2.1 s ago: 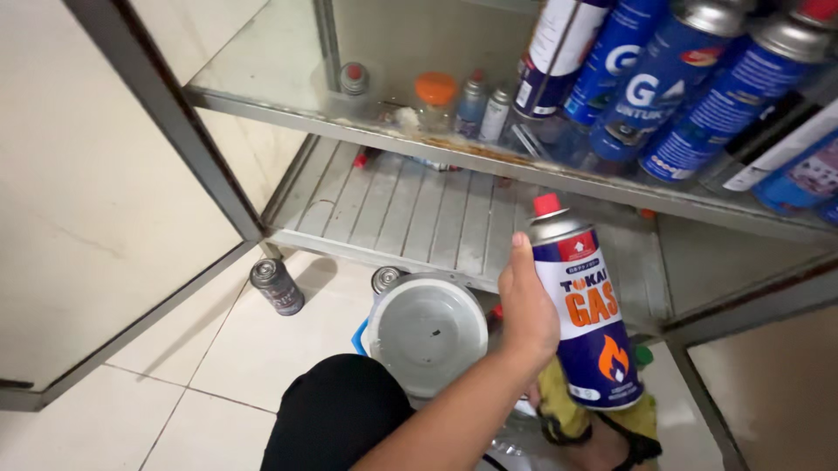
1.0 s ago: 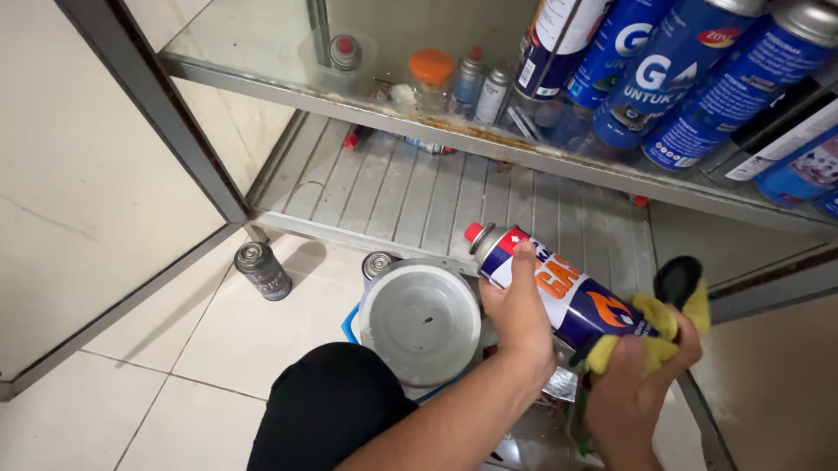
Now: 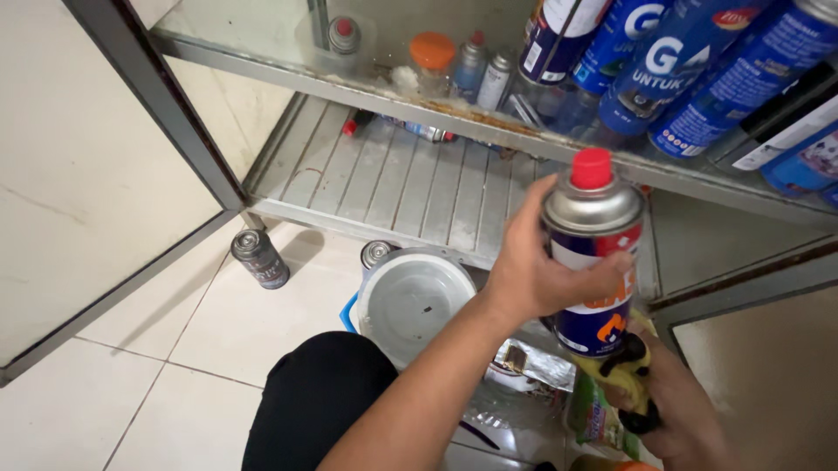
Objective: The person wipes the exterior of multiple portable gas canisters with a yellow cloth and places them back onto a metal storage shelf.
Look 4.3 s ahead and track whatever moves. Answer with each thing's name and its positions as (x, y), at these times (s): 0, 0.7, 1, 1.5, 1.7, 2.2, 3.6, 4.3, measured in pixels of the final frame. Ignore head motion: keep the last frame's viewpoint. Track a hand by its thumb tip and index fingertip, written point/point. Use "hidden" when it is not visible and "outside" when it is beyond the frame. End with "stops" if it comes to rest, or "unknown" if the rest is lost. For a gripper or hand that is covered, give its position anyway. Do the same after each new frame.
navy and white Tokai gas canister with red cap: (593, 262) (573, 97) (560, 61) (566, 44) (569, 41) (574, 48) (540, 59) (540, 59)
yellow cloth with black trim: (626, 373) (655, 294) (627, 265) (612, 240) (611, 229) (629, 188) (491, 243) (245, 257)
grey and black Wonder Fuel gas canister: (261, 259) (261, 259) (261, 259) (261, 259) (261, 259) (261, 259) (261, 259) (205, 269)
left hand: (629, 263)/(585, 182) (690, 79)/outside (688, 14)/outside (668, 3)/outside (667, 5)/outside (592, 95)/(551, 27) (321, 316)/(313, 304) (233, 298)/(190, 283)
right hand: (632, 325)/(603, 330) (689, 275)/(657, 273) (659, 243)/(624, 243) (645, 217)/(613, 219) (643, 205)/(617, 208) (663, 159)/(638, 155) (491, 225)/(488, 228) (230, 262)/(246, 248)

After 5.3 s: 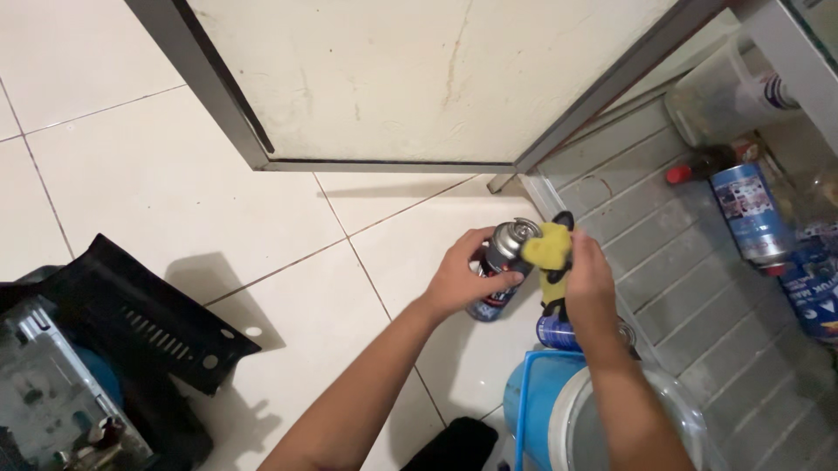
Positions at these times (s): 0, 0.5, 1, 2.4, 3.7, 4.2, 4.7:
yellow cloth with black trim: (551, 259) (593, 324) outside outside outside outside outside
grey and black Wonder Fuel gas canister: (500, 271) (569, 319) outside outside outside outside outside
left hand: (517, 280)/(505, 234) (562, 275)/(565, 251) outside/(837, 427) outside outside outside outside
right hand: (576, 242)/(565, 238) (617, 331)/(628, 297) outside outside outside outside outside

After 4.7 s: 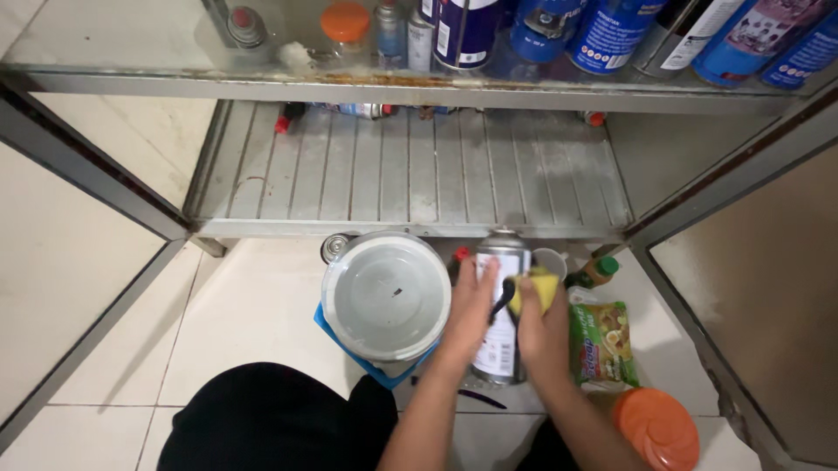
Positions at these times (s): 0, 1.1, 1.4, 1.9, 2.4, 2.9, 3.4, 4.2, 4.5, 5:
yellow cloth with black trim: (533, 292) (534, 343) (513, 330) (536, 230) (524, 314) (501, 300) (539, 244) (499, 312) (524, 287) (562, 246)
grey and black Wonder Fuel gas canister: (500, 309) (474, 297) (480, 288) (505, 319) (466, 287) (485, 294) (501, 312) (476, 273) (498, 297) (502, 303)
left hand: (491, 263)/(495, 263) (448, 255)/(472, 261) (471, 253)/(478, 245) (489, 273)/(504, 264) (439, 242)/(463, 246) (468, 253)/(473, 251) (474, 262)/(496, 261) (474, 252)/(465, 247) (489, 264)/(493, 267) (493, 272)/(495, 257)
right hand: (530, 285)/(527, 277) (538, 346)/(530, 342) (490, 343)/(528, 300) (534, 228)/(526, 233) (517, 310)/(515, 313) (479, 305)/(513, 269) (538, 236)/(525, 249) (476, 322)/(510, 283) (514, 277)/(538, 268) (547, 263)/(539, 256)

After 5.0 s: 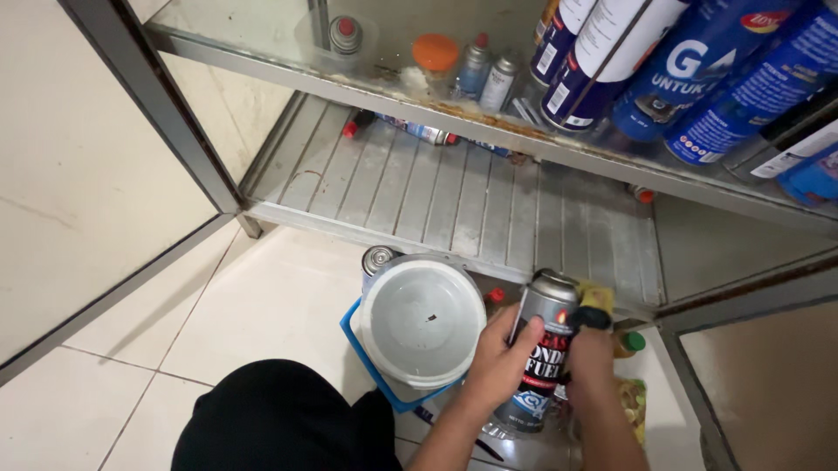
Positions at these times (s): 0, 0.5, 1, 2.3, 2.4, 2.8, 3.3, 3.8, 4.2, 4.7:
yellow cloth with black trim: (593, 309) (533, 381) (570, 346) (564, 386) (573, 372) (601, 334) (530, 380) (556, 349) (594, 326) (529, 375)
grey and black Wonder Fuel gas canister: (540, 353) (512, 326) (545, 351) (543, 345) (543, 354) (548, 350) (514, 333) (536, 352) (537, 356) (507, 326)
left hand: (538, 321)/(539, 307) (495, 296)/(513, 311) (544, 319)/(550, 310) (540, 311)/(539, 319) (544, 324)/(549, 306) (543, 320)/(527, 288) (516, 302)/(500, 289) (530, 314)/(537, 312) (524, 316)/(534, 318) (476, 289)/(503, 292)
right hand: (575, 322)/(567, 313) (526, 373)/(533, 356) (557, 337)/(568, 320) (552, 370)/(555, 342) (577, 346)/(565, 335) (586, 325)/(564, 322) (509, 387)/(537, 337) (541, 340)/(562, 324) (581, 321)/(571, 323) (507, 398)/(535, 325)

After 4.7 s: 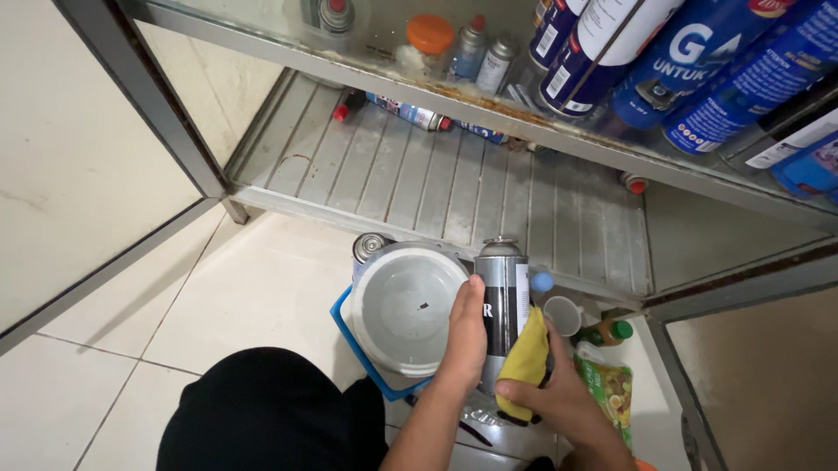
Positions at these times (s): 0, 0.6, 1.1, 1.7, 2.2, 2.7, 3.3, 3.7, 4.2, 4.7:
yellow cloth with black trim: (524, 364) (553, 321) (548, 344) (523, 352) (583, 320) (519, 370) (554, 316) (566, 321) (538, 368) (580, 299)
grey and black Wonder Fuel gas canister: (503, 315) (526, 342) (508, 320) (516, 325) (527, 349) (499, 315) (524, 347) (522, 335) (515, 315) (528, 350)
left hand: (472, 278)/(500, 281) (520, 309)/(523, 302) (499, 292)/(482, 268) (496, 291)/(504, 280) (545, 329)/(534, 301) (484, 281)/(492, 274) (525, 309)/(531, 296) (504, 297)/(523, 286) (492, 281)/(506, 273) (533, 309)/(532, 308)
right hand: (502, 386)/(530, 314) (552, 310)/(550, 311) (533, 339)/(536, 324) (500, 358)/(540, 320) (572, 321)/(586, 304) (503, 376)/(524, 331) (543, 302)/(556, 298) (558, 311)/(549, 310) (515, 375)/(542, 324) (581, 289)/(572, 291)

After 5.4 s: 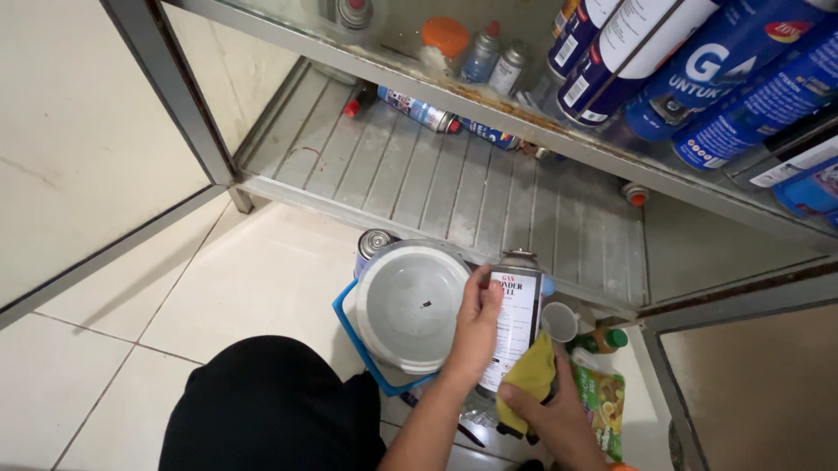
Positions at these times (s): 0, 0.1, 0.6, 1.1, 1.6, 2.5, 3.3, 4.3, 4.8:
yellow cloth with black trim: (528, 382) (527, 385) (577, 307) (536, 383) (563, 329) (534, 382) (554, 357) (587, 327) (540, 409)
grey and black Wonder Fuel gas canister: (511, 327) (515, 331) (529, 357) (510, 332) (528, 361) (519, 327) (516, 342) (537, 365) (519, 336)
left hand: (494, 284)/(495, 268) (495, 287)/(507, 274) (531, 312)/(540, 308) (495, 284)/(515, 285) (533, 315)/(546, 306) (495, 282)/(513, 273) (502, 290)/(521, 292) (520, 312)/(532, 303) (486, 287)/(515, 288)
right hand: (506, 390)/(539, 341) (503, 391)/(543, 339) (570, 297)/(573, 298) (514, 397)/(547, 337) (554, 315)/(571, 304) (510, 381)/(537, 339) (546, 354)/(551, 338) (576, 330)/(577, 310) (524, 413)/(540, 368)

